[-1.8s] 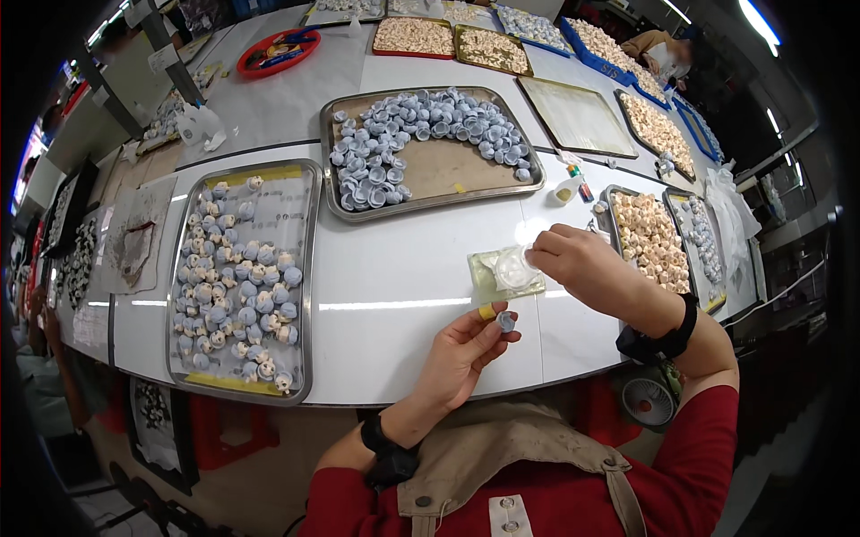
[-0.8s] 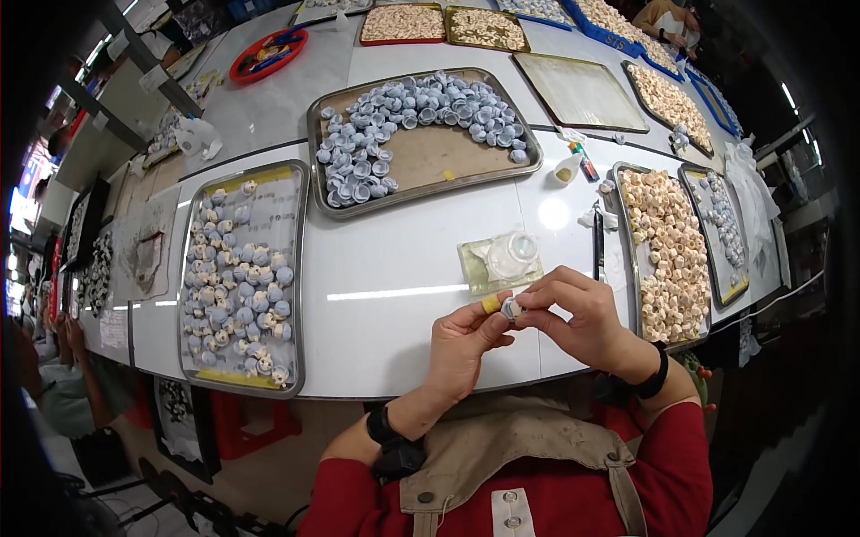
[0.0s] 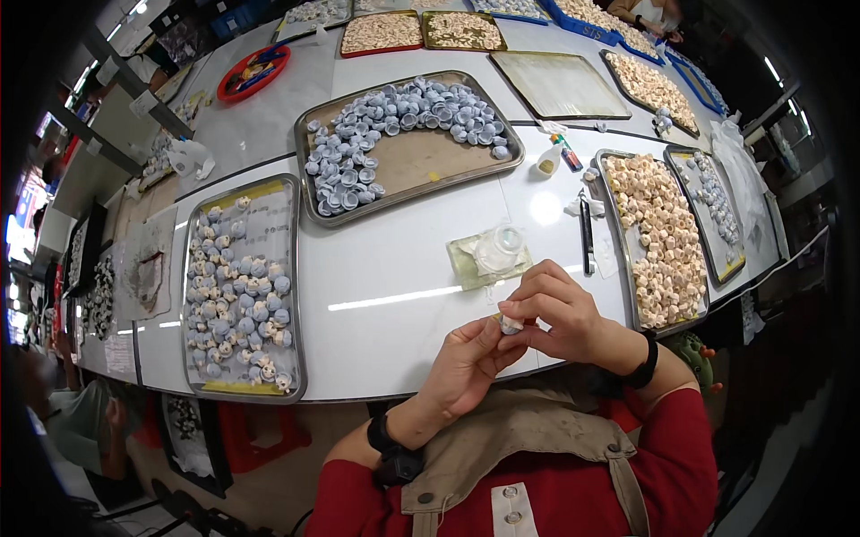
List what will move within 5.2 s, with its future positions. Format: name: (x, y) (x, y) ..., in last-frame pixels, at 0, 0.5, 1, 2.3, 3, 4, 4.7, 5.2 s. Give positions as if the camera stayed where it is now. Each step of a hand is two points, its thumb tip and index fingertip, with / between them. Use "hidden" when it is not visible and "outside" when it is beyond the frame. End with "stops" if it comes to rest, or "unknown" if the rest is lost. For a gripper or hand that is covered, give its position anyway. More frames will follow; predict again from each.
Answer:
light blue doll cap: (508, 328) (441, 319) (381, 310) hidden hidden hidden hidden hidden
cream doll head: (511, 322) (444, 313) (385, 305) hidden hidden hidden hidden hidden
light blue doll cap: hidden hidden hidden hidden (489, 320) (476, 310) (490, 297) (493, 294)
cream doll head: hidden hidden hidden (540, 251) (553, 264) (515, 234) (515, 227) (503, 290)
left hand: (487, 319)/(514, 317) (543, 338)/(546, 332) (387, 325)/(375, 297) (440, 293)/(443, 275) (477, 323)/(486, 301) (468, 315)/(474, 294) (476, 303)/(483, 281) (482, 302)/(485, 279)
right hand: (508, 337)/(507, 307) (538, 344)/(552, 331) (620, 257)/(621, 255) (552, 259)/(534, 240) (551, 273)/(541, 255) (525, 241)/(524, 228) (523, 236)/(524, 223) (509, 300)/(512, 280)

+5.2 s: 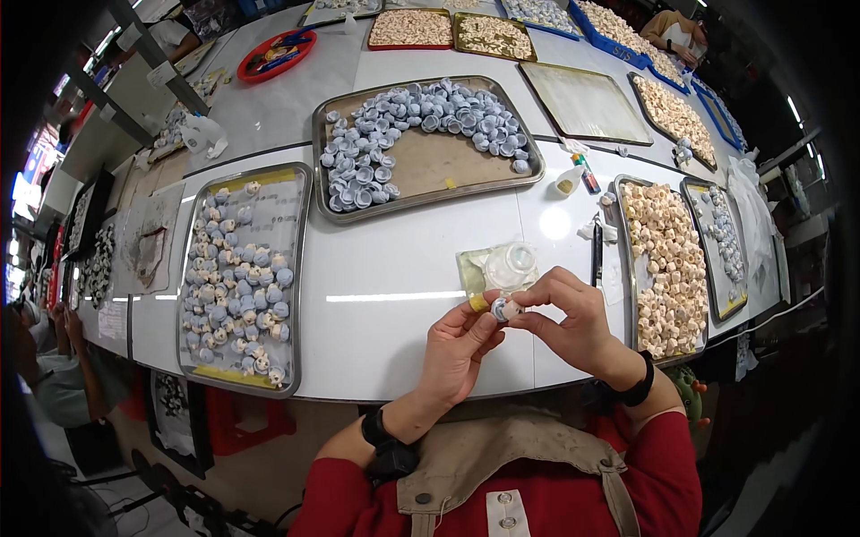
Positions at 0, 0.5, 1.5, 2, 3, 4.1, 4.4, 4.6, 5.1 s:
light blue doll cap: (500, 310) (494, 329) hidden hidden hidden hidden hidden hidden hidden
cream doll head: (511, 309) (499, 328) hidden hidden hidden hidden hidden hidden hidden
light blue doll cap: hidden hidden hidden hidden hidden (432, 294) (443, 346) (468, 338) (498, 319)
left hand: (488, 317)/(493, 295) (490, 338)/(491, 314) (535, 345)/(540, 346) (515, 356)/(517, 358) (382, 149)/(379, 138) (432, 294)/(437, 272) (437, 343)/(443, 328) (456, 337)/(468, 320) (488, 319)/(495, 301)
right hand: (516, 319)/(521, 300) (500, 342)/(506, 323) (531, 354)/(546, 340) (512, 369)/(525, 357) (643, 268)/(645, 255) (547, 260)/(541, 243) (539, 259)/(535, 249) (538, 259)/(531, 249) (556, 267)/(528, 254)

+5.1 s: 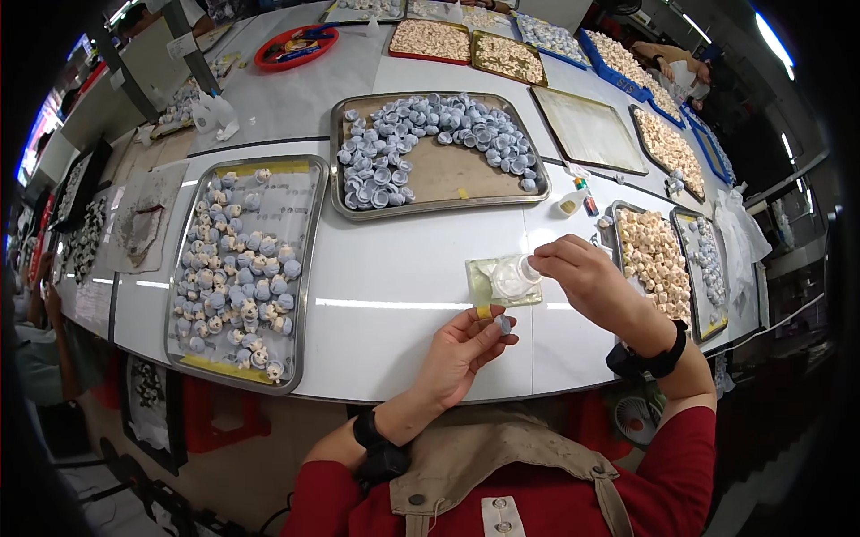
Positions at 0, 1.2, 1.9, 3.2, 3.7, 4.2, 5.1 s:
light blue doll cap: (503, 325) (512, 312) (515, 315) (530, 335) (531, 343) (532, 350) hidden
cream doll head: (533, 264) (522, 307) (522, 312) (533, 329) hidden hidden hidden
left hand: (494, 325)/(500, 308) (504, 316)/(512, 294) (508, 320)/(512, 298) (511, 325)/(534, 324) (517, 341)/(525, 338) (525, 338)/(543, 339) (260, 244)/(240, 218)
right hand: (560, 280)/(536, 265) (535, 311)/(528, 298) (532, 318)/(531, 305) (522, 343)/(532, 320) (512, 355)/(518, 338) (522, 366)/(530, 336) (571, 220)/(570, 207)

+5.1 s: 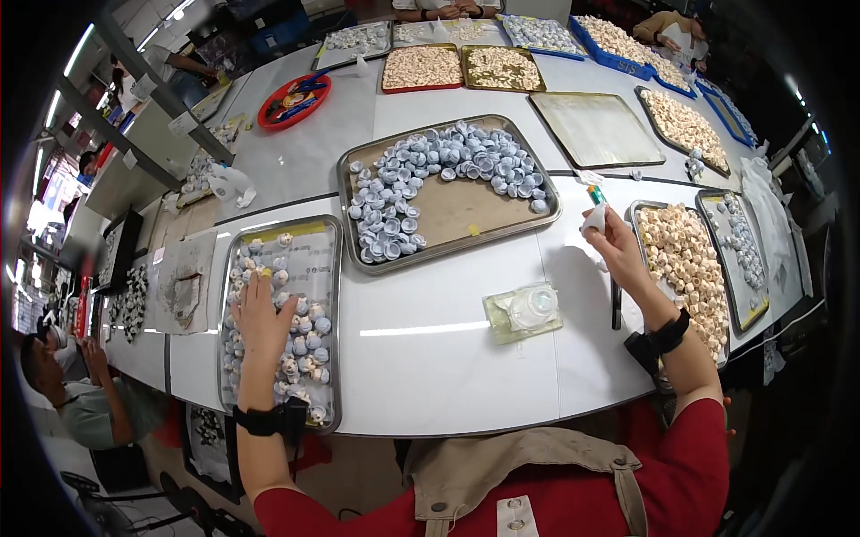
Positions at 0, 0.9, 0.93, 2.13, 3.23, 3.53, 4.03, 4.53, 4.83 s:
small glue squeeze bottle: (594, 220) (575, 294) (574, 294) (585, 214) stops
light blue doll cap: hidden hidden hidden hidden hidden hidden hidden (516, 220) (506, 322)
cream doll head: hidden hidden hidden hidden hidden hidden (658, 310) (611, 313) (581, 308)
left hand: (294, 301)/(272, 280) (312, 369)/(290, 351) (313, 369)/(291, 351) (388, 263)/(381, 242) (441, 216)/(436, 191) (436, 207)/(438, 187) (462, 200)/(464, 184) (509, 223)/(516, 200) (492, 331)/(502, 296)
right hand: (588, 235)/(586, 221) (589, 303)/(581, 280) (589, 303)/(581, 280) (581, 227)/(589, 211) (671, 298)/(675, 280) (678, 293)/(681, 276) (659, 318)/(659, 296) (618, 321)/(610, 301) (587, 316)/(580, 298)

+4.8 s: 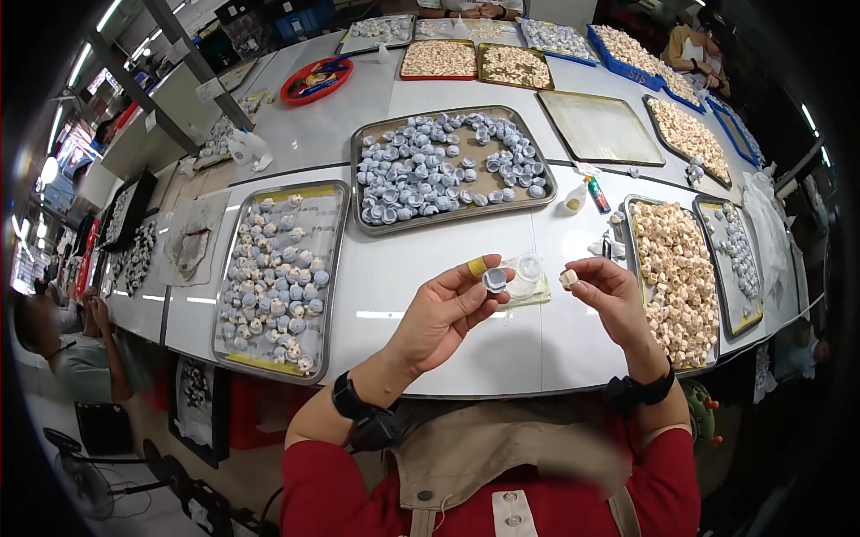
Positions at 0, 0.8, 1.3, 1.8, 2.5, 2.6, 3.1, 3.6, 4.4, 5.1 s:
light blue doll cap: (494, 279) (500, 323) (513, 314) (514, 312) (502, 327) (497, 323) (518, 333) hidden hidden hidden
cream doll head: (568, 278) (536, 263) (537, 254) (520, 306) (507, 324) (502, 321) (521, 328) hidden hidden hidden
left hand: (480, 285)/(492, 256) (490, 327)/(499, 306) (501, 319)/(511, 296) (503, 315)/(509, 295) (498, 332)/(507, 317) (489, 323)/(510, 317) (503, 324)/(528, 327) (527, 350)/(534, 343) (499, 358)/(513, 356) (315, 230)/(308, 218)
right hand: (574, 285)/(568, 269) (549, 270)/(543, 262) (547, 262)/(544, 247) (531, 314)/(528, 296) (511, 338)/(508, 318) (503, 340)/(501, 310) (513, 339)/(521, 318) (523, 352)/(534, 348) (489, 382)/(490, 354) (562, 354)/(565, 310)

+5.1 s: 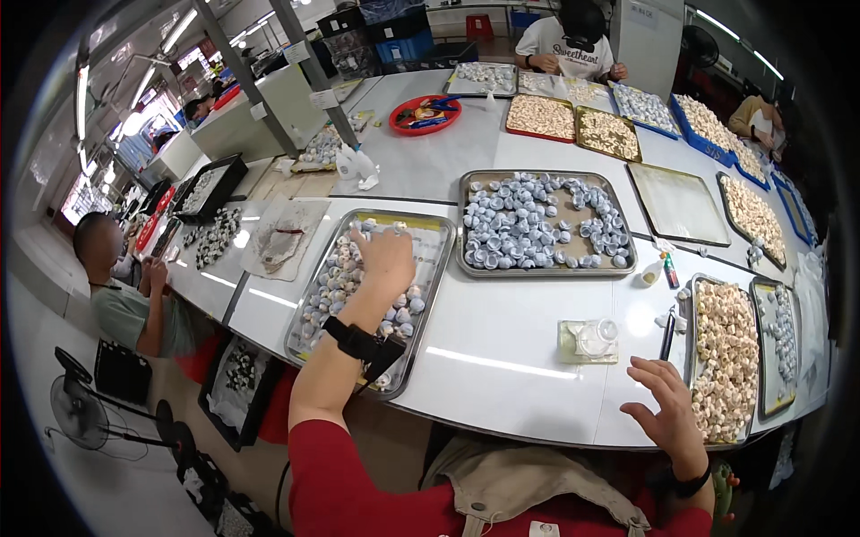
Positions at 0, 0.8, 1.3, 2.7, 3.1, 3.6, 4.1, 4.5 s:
light blue doll cap: hidden hidden (572, 365) (579, 373) (584, 367) (583, 373) (583, 377) (595, 389)
cream doll head: hidden hidden (680, 368) (614, 314) (600, 355) (589, 371) (584, 373) (597, 382)
left hand: (416, 257)/(411, 244) (491, 246)/(490, 237) (560, 358)/(571, 349) (569, 372)/(578, 358) (575, 369)/(584, 355) (580, 376)/(587, 365) (571, 371)/(588, 373) (581, 374)/(602, 383)
right hand: (622, 410)/(634, 370) (703, 355)/(708, 346) (677, 371)/(685, 361) (630, 330)/(622, 316) (609, 361)/(607, 346) (595, 376)/(594, 365) (585, 395)/(587, 363) (588, 397)/(601, 368)

